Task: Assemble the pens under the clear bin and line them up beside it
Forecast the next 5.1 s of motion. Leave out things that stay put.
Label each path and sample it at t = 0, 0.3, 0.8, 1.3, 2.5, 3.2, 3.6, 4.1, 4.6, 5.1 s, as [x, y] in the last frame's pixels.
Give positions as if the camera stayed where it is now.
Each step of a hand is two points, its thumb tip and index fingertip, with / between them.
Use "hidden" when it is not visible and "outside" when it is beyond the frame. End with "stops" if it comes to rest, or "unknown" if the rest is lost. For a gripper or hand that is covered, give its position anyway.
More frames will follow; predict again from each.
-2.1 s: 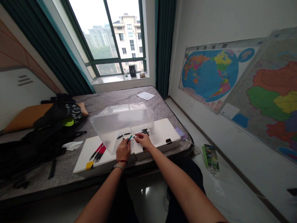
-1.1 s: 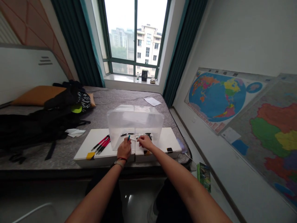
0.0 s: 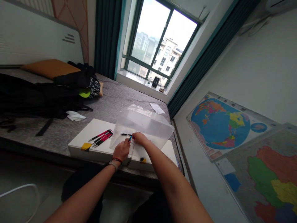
blue pen barrel: [130, 139] [130, 138] [131, 139] [131, 139] [130, 138] [131, 139] [128, 136] [123, 130] [123, 133] [122, 134]
left hand: [129, 142]/[130, 140] [129, 142]/[130, 140] [130, 143]/[131, 140] [130, 143]/[131, 140] [129, 143]/[130, 140] [130, 143]/[130, 141] [129, 140]/[129, 142] [126, 133]/[126, 132] [125, 136]/[126, 135] [125, 137]/[125, 134]
right hand: [135, 140]/[133, 139] [135, 139]/[132, 137] [135, 137]/[133, 136] [133, 137]/[132, 136] [133, 144]/[133, 142] [136, 146]/[137, 148] [136, 146]/[137, 147] stops

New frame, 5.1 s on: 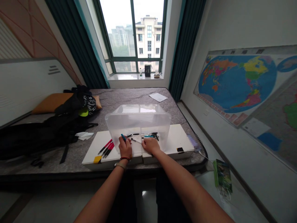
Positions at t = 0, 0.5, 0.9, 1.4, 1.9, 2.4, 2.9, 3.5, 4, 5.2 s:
blue pen barrel: [123, 138] [124, 136] [124, 137] [124, 137] [127, 136] [133, 136] [129, 136] [131, 141] stops
black pen grip section: hidden hidden hidden hidden [138, 129] [138, 133] [143, 137] [146, 142] hidden [141, 141]
left hand: [127, 139]/[126, 136] [128, 137]/[127, 136] [128, 139]/[127, 135] [127, 139]/[125, 135] [129, 139]/[128, 134] [132, 139]/[134, 135] [131, 139]/[131, 135] [130, 142]/[132, 140] stops
right hand: [143, 141]/[145, 143] [143, 141]/[145, 143] [136, 134]/[137, 135] [130, 139]/[129, 138] [135, 130]/[135, 130] [141, 134]/[140, 132] [144, 138]/[144, 137] [147, 136]/[147, 139] [145, 137]/[146, 138] [148, 135]/[148, 138]

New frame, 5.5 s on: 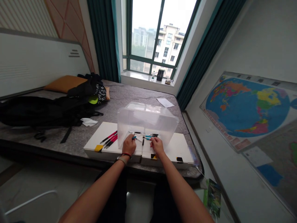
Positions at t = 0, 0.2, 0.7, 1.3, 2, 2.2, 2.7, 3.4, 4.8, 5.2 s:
left hand: [133, 140]/[135, 140] [131, 140]/[133, 141] [131, 140]/[133, 141] [131, 140]/[133, 141] [131, 140]/[134, 140] [131, 140]/[134, 140] [131, 140]/[134, 140] [132, 140]/[134, 140] [140, 140]/[139, 138] [139, 140]/[140, 138]
right hand: [152, 137]/[150, 140] [151, 138]/[149, 141] [151, 129]/[150, 129] [144, 132]/[142, 133] [145, 135]/[143, 135] [146, 134]/[145, 134] [146, 128]/[145, 128] [147, 134]/[146, 134] [143, 138]/[141, 139] [148, 136]/[146, 136]

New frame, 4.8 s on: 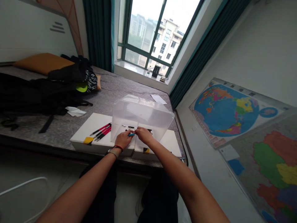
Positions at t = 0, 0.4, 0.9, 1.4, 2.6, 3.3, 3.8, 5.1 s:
right hand: [137, 133]/[135, 134] [142, 131]/[140, 130] [143, 133]/[142, 133] [141, 135]/[142, 132] [135, 129]/[135, 130] [138, 130]/[137, 129] [138, 132]/[139, 131] [137, 134]/[137, 133]

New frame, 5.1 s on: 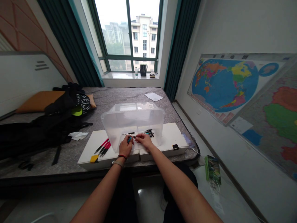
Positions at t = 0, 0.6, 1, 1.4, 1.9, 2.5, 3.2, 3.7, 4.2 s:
left hand: [133, 138]/[133, 138] [132, 138]/[132, 140] [132, 138]/[132, 141] [131, 138]/[132, 141] [132, 138]/[132, 142] [131, 138]/[132, 142] [131, 137]/[131, 138] [126, 137]/[127, 136] [126, 137]/[127, 136]

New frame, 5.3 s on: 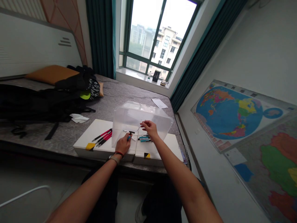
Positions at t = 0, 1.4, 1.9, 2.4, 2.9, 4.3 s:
blue pen barrel: [129, 137] [130, 137] [130, 137] [130, 138] [130, 137] [133, 141]
right hand: [143, 123]/[143, 123] [133, 132]/[132, 132] [132, 134]/[132, 132] [136, 134]/[136, 133] [142, 140]/[139, 138] [138, 143]/[137, 142]

